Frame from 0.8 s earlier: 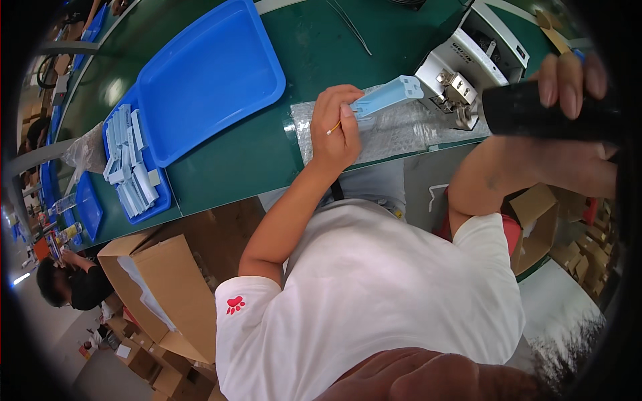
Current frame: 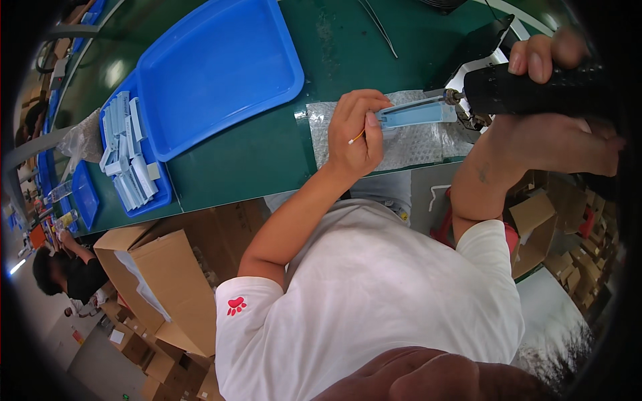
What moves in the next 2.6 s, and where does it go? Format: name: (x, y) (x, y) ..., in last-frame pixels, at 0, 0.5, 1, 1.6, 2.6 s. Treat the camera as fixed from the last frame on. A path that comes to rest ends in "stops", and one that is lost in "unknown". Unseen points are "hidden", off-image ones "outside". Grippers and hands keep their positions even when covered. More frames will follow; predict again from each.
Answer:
light blue plastic housing: (413, 114) (412, 114) (397, 97) (409, 107) (412, 116)
black electric screwdriver: (532, 90) (532, 110) (597, 131) (558, 131) (535, 124)

